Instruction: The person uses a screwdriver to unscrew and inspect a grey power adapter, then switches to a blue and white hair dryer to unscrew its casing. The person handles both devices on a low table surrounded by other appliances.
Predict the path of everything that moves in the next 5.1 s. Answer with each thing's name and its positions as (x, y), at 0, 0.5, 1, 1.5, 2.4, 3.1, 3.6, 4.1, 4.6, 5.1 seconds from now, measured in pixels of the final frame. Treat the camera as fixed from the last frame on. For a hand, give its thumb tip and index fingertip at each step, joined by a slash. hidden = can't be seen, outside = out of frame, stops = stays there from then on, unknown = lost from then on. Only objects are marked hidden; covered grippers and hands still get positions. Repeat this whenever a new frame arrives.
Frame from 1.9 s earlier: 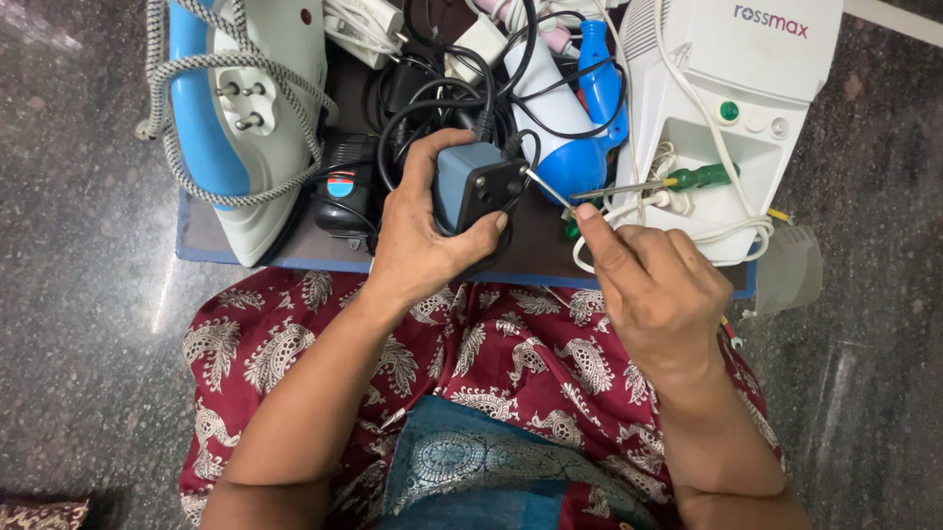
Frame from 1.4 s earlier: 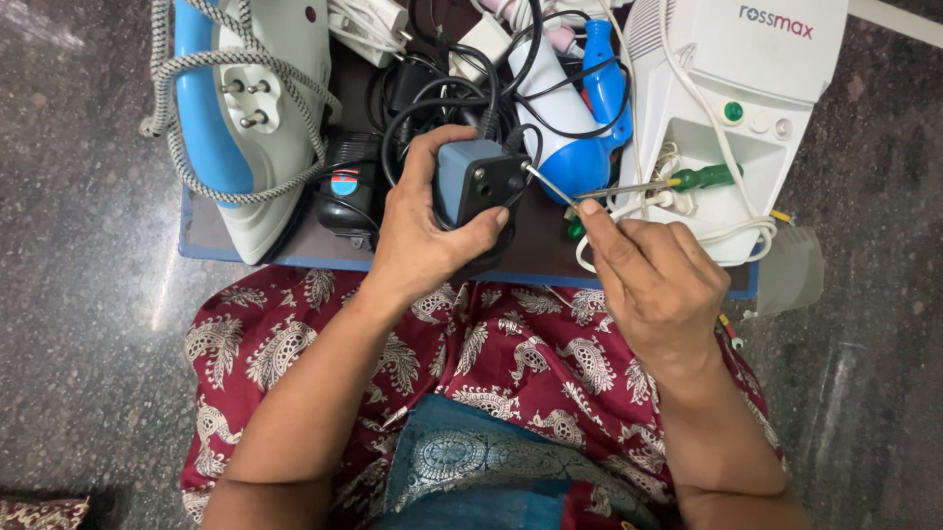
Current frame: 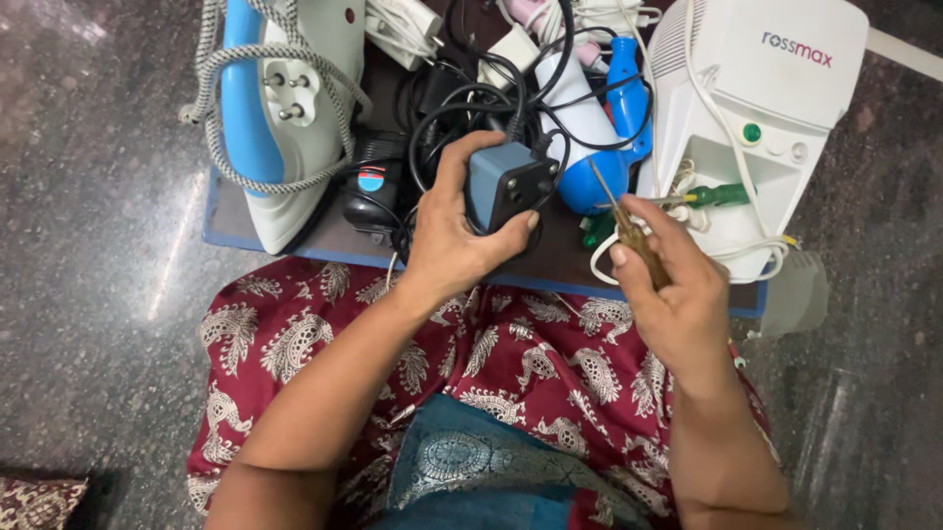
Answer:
grey and black power adapter: (508, 185) (509, 195) (509, 191) (467, 162) outside (390, 1) (378, 44) stops
amber-handled screwdriver: (629, 231) (578, 248) (577, 253) (614, 254) outside (935, 161) outside (929, 172) (909, 174) (870, 169)
blue and white hair dryer: (591, 132) (591, 132) (591, 132) (591, 132) (591, 132) (591, 132) (591, 132) (591, 109) (610, 101) outside
left hand: (532, 221)/(495, 135) (526, 232)/(496, 144) (529, 223)/(494, 139) (497, 179)/(446, 104) outside outside (518, 151)/(557, 105) (518, 107)/(590, 60) (529, 131)/(599, 53) outside
right hand: (616, 252)/(622, 207) (585, 261)/(583, 222) (585, 275)/(576, 242) (630, 216)/(584, 235) outside outside/(893, 151) outside/(909, 157) outside/(892, 155) (942, 188)/(870, 162) (854, 191)/(836, 169)

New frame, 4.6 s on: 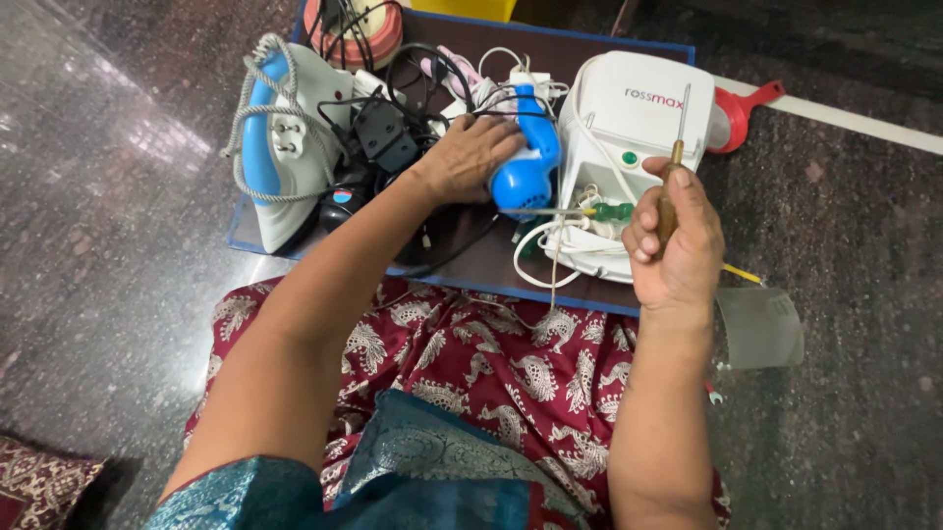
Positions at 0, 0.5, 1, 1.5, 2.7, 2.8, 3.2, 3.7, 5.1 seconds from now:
amber-handled screwdriver: (673, 169) (650, 169) (529, 214) (520, 216) (556, 204) (553, 209) (508, 224) (525, 228) (558, 197)
blue and white hair dryer: (520, 159) (354, 16) (390, 134) (406, 140) (417, 138) (403, 132) (410, 144) (435, 154) (370, 116)
left hand: (487, 192)/(523, 138) (324, 44)/(372, 8) (362, 133)/(443, 157) (397, 151)/(462, 173) (444, 220)/(443, 154) (434, 203)/(446, 160) (456, 214)/(450, 164) (489, 226)/(460, 178) (389, 155)/(410, 159)
right hand: (688, 172)/(655, 167) (644, 183)/(635, 173) (526, 207)/(527, 202) (504, 233)/(526, 209) (556, 224)/(564, 190) (552, 224)/(557, 194) (471, 246)/(509, 210) (490, 242)/(504, 236) (565, 187)/(549, 186)

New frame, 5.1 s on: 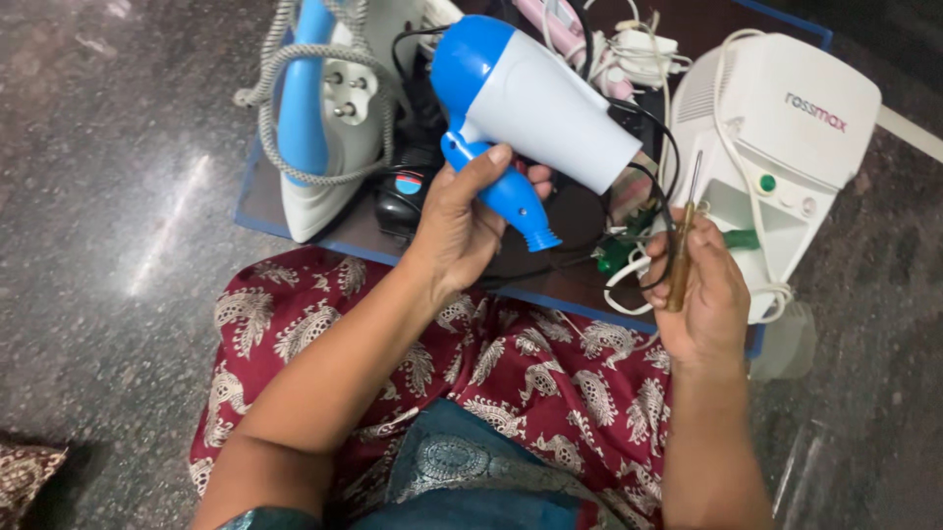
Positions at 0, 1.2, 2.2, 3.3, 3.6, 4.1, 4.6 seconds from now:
amber-handled screwdriver: (685, 236) (716, 279) (733, 301) (709, 244) (717, 245) (739, 238) (657, 307)
blue and white hair dryer: (523, 115) (614, 192) (638, 210) (644, 177) (640, 185) (630, 172) (607, 149)
left hand: (499, 148)/(514, 147) (550, 188)/(583, 221) (576, 200)/(598, 215) (603, 268)/(587, 199) (597, 264)/(590, 194) (588, 245)/(584, 190) (578, 225)/(565, 179)
right hand: (703, 230)/(673, 214) (671, 276)/(682, 222) (677, 303)/(705, 252) (679, 252)/(676, 215) (675, 257)/(686, 218) (734, 252)/(744, 208) (663, 336)/(670, 305)

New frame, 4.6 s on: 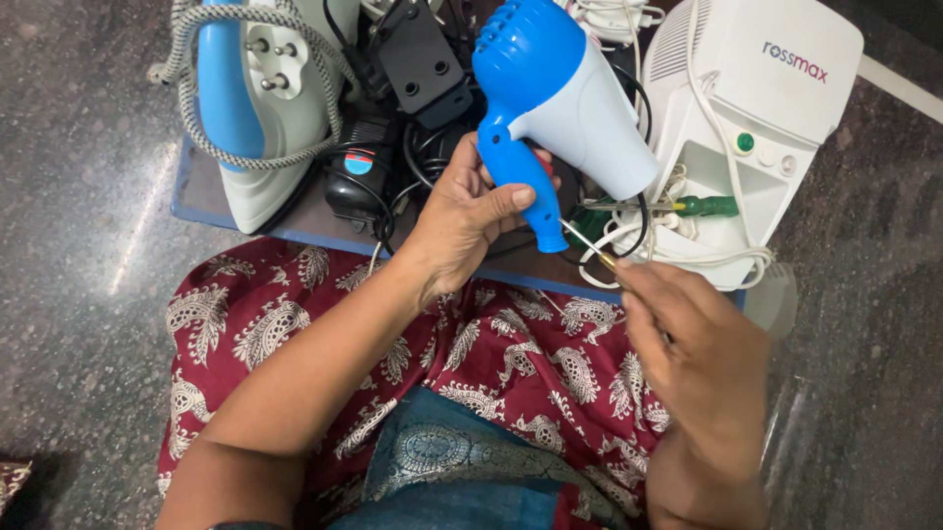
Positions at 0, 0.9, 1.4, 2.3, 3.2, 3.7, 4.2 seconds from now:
amber-handled screwdriver: (614, 268) (585, 244) (593, 238) (606, 244) (574, 240) stops
blue and white hair dryer: (554, 106) (532, 95) (525, 88) (527, 85) (520, 90) (539, 97) (528, 90)
left hand: (530, 189)/(516, 142) (537, 207)/(501, 130) (529, 208)/(502, 128) (515, 183)/(498, 116) (513, 205)/(495, 142) (518, 209)/(502, 131) (518, 203)/(500, 125)
right hand: (623, 297)/(627, 265) (588, 260)/(602, 249) (601, 257)/(612, 242) (614, 274)/(626, 238) (583, 240)/(573, 238) (571, 251)/(576, 231) (569, 256)/(602, 229)

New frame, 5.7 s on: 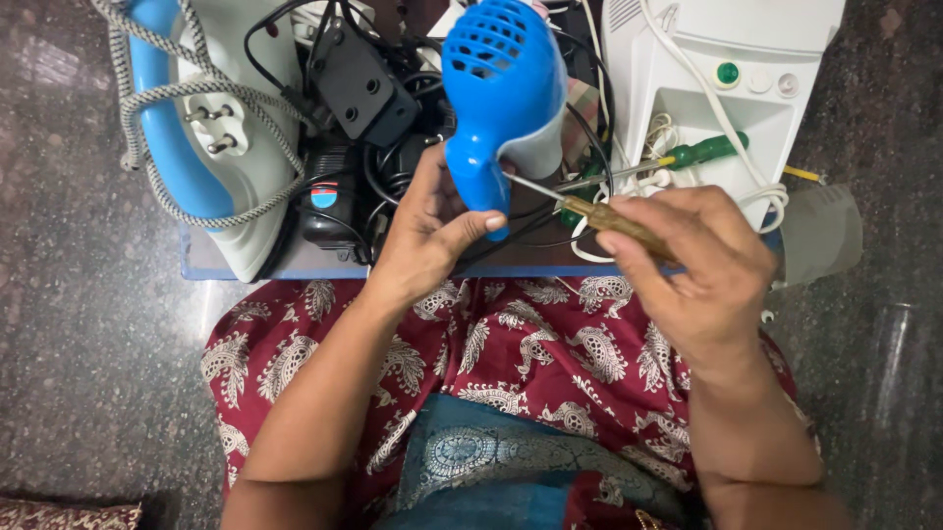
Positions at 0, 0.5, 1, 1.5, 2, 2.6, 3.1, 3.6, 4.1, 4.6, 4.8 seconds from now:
amber-handled screwdriver: (592, 212) (585, 227) (572, 212) (565, 217) (548, 235) (507, 239) (564, 241) (569, 241) (558, 202) (553, 220) (547, 225)
blue and white hair dryer: (504, 106) (529, 118) (512, 103) (494, 102) (447, 51) (469, 54) (543, 64) (519, 78) (454, 78) (447, 97) (448, 98)
left hand: (500, 219)/(479, 148) (512, 231)/(489, 164) (504, 225)/(479, 149) (490, 215)/(459, 146) (445, 157)/(443, 86) (456, 169)/(451, 92) (513, 188)/(502, 96) (511, 189)/(491, 116) (476, 188)/(440, 120) (470, 212)/(435, 148) (473, 216)/(439, 150)
right hand: (607, 234)/(620, 200) (614, 229)/(618, 204) (591, 207)/(593, 203) (587, 223)/(578, 218) (561, 253)/(560, 218) (518, 256)/(506, 232) (568, 263)/(587, 246) (575, 260)/(590, 241) (565, 221)/(573, 195) (567, 235)/(574, 210) (559, 232)/(567, 216)

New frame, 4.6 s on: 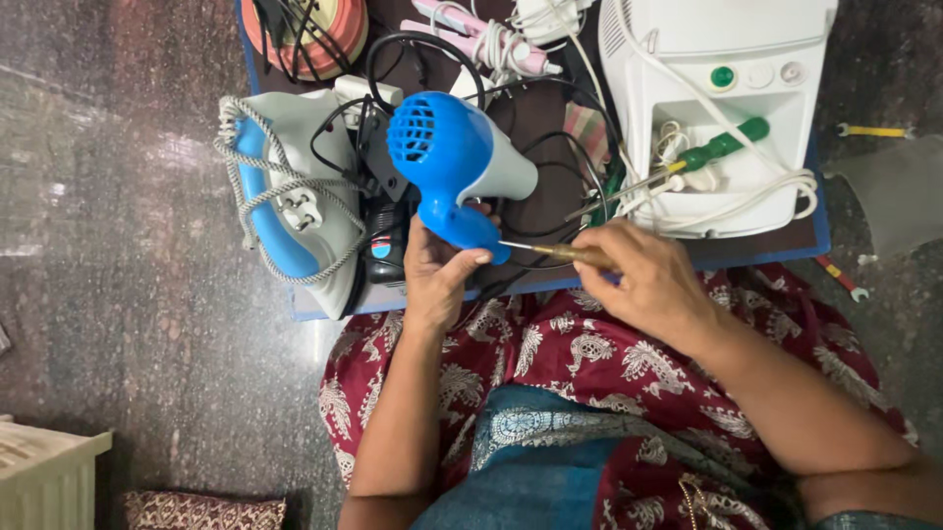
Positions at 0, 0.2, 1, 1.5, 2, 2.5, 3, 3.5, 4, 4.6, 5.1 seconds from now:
amber-handled screwdriver: (561, 253) (563, 255) (562, 257) (565, 253) (570, 262) (553, 271) (573, 266) (677, 204) (652, 204) (593, 268) (567, 263)
blue and white hair dryer: (457, 162) (458, 162) (455, 166) (449, 158) (452, 163) (499, 179) (513, 180) (530, 142) (491, 147) (452, 132) (460, 139)
left hand: (489, 254)/(455, 204) (493, 256)/(458, 204) (485, 256)/(453, 206) (455, 241)/(442, 195) (468, 249)/(447, 195) (502, 266)/(478, 210) (520, 272)/(494, 218) (523, 248)/(522, 212) (504, 240)/(453, 220) (456, 230)/(456, 178) (484, 237)/(479, 187)
right hand: (577, 265)/(579, 242) (575, 261)/(582, 246) (575, 268)/(581, 250) (588, 272)/(578, 283) (589, 276)/(568, 246) (570, 291)/(562, 251) (586, 278)/(572, 249) (690, 220)/(670, 207) (660, 225)/(647, 213) (604, 289)/(597, 251) (580, 282)/(565, 245)

